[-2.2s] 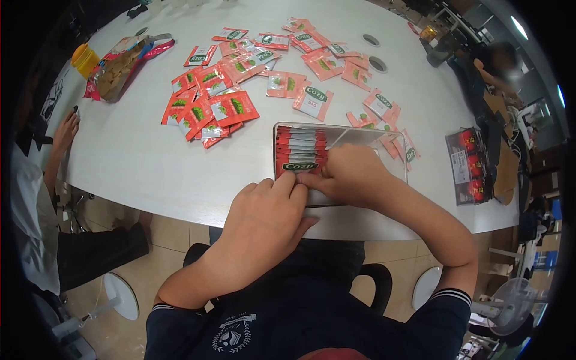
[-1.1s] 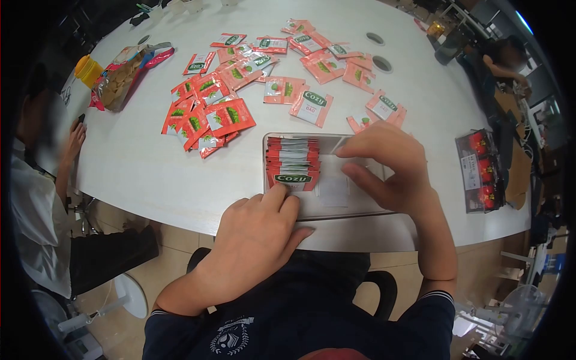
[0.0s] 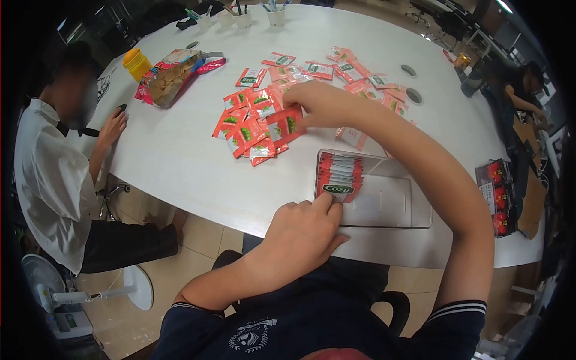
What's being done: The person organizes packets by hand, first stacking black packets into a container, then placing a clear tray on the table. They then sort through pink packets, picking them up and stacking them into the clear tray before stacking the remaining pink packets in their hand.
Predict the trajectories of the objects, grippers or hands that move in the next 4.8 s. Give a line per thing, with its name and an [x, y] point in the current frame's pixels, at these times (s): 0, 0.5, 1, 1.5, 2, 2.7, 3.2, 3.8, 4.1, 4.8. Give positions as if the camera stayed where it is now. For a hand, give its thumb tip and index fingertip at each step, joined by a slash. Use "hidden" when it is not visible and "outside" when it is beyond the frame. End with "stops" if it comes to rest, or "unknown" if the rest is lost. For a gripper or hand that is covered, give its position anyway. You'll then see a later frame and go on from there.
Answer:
red-pink Cozy tea packet: [286, 126] [373, 184] [342, 203] [334, 207] [379, 210] [379, 210] [394, 212] [350, 195] [338, 188] [337, 194]
left hand: [341, 239]/[330, 213] [341, 239]/[333, 215] [340, 239]/[335, 216] [342, 239]/[329, 227] [342, 239]/[333, 212] [343, 238]/[335, 211] [343, 237]/[334, 209] [342, 239]/[329, 220] stops
right hand: [298, 127]/[292, 110] [381, 197]/[382, 189] [353, 230]/[360, 219] [348, 200]/[331, 191] [371, 191]/[360, 190] [386, 195]/[374, 189] [394, 194]/[387, 190] [369, 194]/[377, 192] [345, 199]/[357, 194] [362, 202]/[363, 200]

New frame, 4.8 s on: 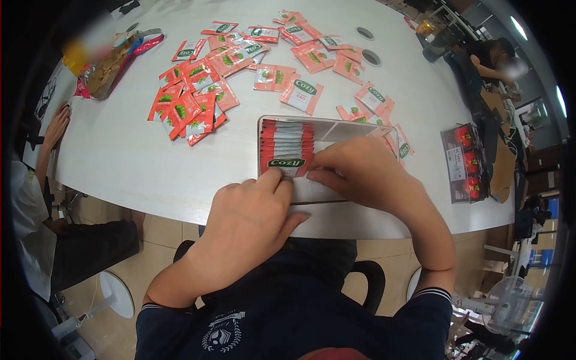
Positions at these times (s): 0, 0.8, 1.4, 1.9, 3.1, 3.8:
red-pink Cozy tea packet: [286, 166] [273, 165] [273, 165] [273, 165] hidden hidden
red-pink Cozy tea packet: [181, 114] [181, 114] [174, 93] [320, 158] [289, 167] [289, 167]
red-pink Cozy tea packet: [202, 117] [202, 117] [202, 117] [202, 117] [199, 125] [215, 68]
right hand: [317, 174]/[318, 171] [214, 105]/[199, 93] [197, 96]/[182, 84] [327, 165]/[325, 142] [214, 122]/[202, 117] [230, 75]/[229, 66]

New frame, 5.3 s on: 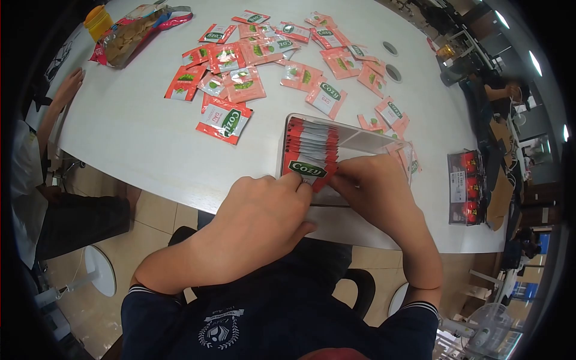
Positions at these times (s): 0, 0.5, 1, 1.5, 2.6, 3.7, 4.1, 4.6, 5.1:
red-pink Cozy tea packet: [224, 121] [224, 121] [224, 121] [220, 107] [318, 160] [307, 170] stops
left hand: [305, 228]/[295, 201] [306, 228]/[292, 203] [308, 225]/[295, 200] [312, 223]/[297, 199] [305, 220]/[295, 207] [289, 213]/[298, 200] [288, 213]/[304, 196] [287, 211]/[302, 192] [289, 211]/[300, 192]
right hand: [333, 180]/[333, 178] [332, 182]/[344, 185] [313, 128]/[345, 129] [237, 116]/[233, 87] [324, 172]/[335, 159] [335, 171]/[341, 169] [336, 176]/[340, 173] [247, 93]/[247, 71] [226, 100]/[235, 94]

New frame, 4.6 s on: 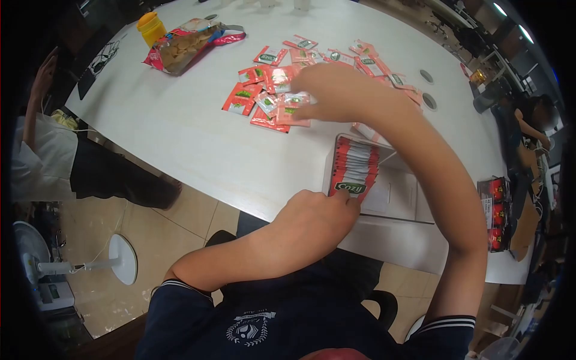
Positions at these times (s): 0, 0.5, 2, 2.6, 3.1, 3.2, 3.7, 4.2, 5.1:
red-pink Cozy tea packet: [270, 121] hidden [380, 203] [395, 199] [354, 187] [353, 189] stops
right hand: [302, 115]/[302, 95] [281, 118]/[289, 114] [398, 199]/[388, 181] [421, 197]/[415, 189] [372, 193]/[379, 185] [372, 194]/[379, 185] [371, 198]/[378, 196] [370, 193]/[378, 194] [372, 196]/[381, 199]

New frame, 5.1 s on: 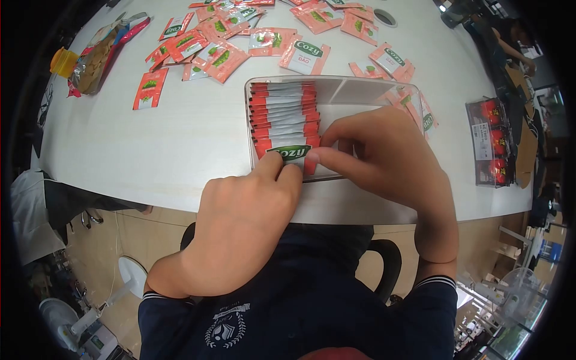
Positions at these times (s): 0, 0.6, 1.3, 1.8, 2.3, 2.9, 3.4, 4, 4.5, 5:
red-pink Cozy tea packet: [150, 89] [144, 96] [291, 86] [296, 144] [291, 148] [296, 152] [302, 152] stops
left hand: [276, 193]/[281, 183] [282, 193]/[286, 179] [281, 191]/[285, 183] [289, 184]/[291, 175] [291, 184]/[297, 171] [298, 181]/[304, 161] [291, 187]/[307, 162] [297, 178]/[293, 170] [300, 179]/[299, 166] [303, 177]/[297, 168]
right hand: [319, 155]/[337, 154] [151, 90]/[152, 83] [300, 92]/[275, 39] [309, 155]/[322, 121] [314, 145]/[320, 120] [327, 158]/[345, 145] [307, 193]/[351, 151] [292, 181]/[340, 134] [300, 178]/[351, 149] [297, 184]/[333, 127]

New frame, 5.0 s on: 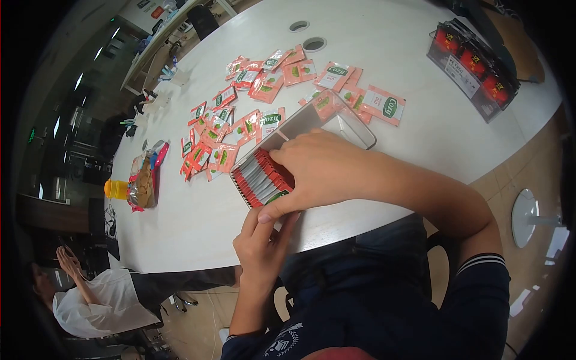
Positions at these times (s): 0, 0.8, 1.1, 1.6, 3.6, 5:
left hand: [292, 214]/[280, 210] [286, 228]/[274, 209] [200, 189]/[183, 168] [230, 109]/[227, 97] unknown
right hand: [269, 222]/[298, 170] [281, 181]/[281, 132] [312, 50]/[325, 51] [341, 52]/[343, 42] unknown

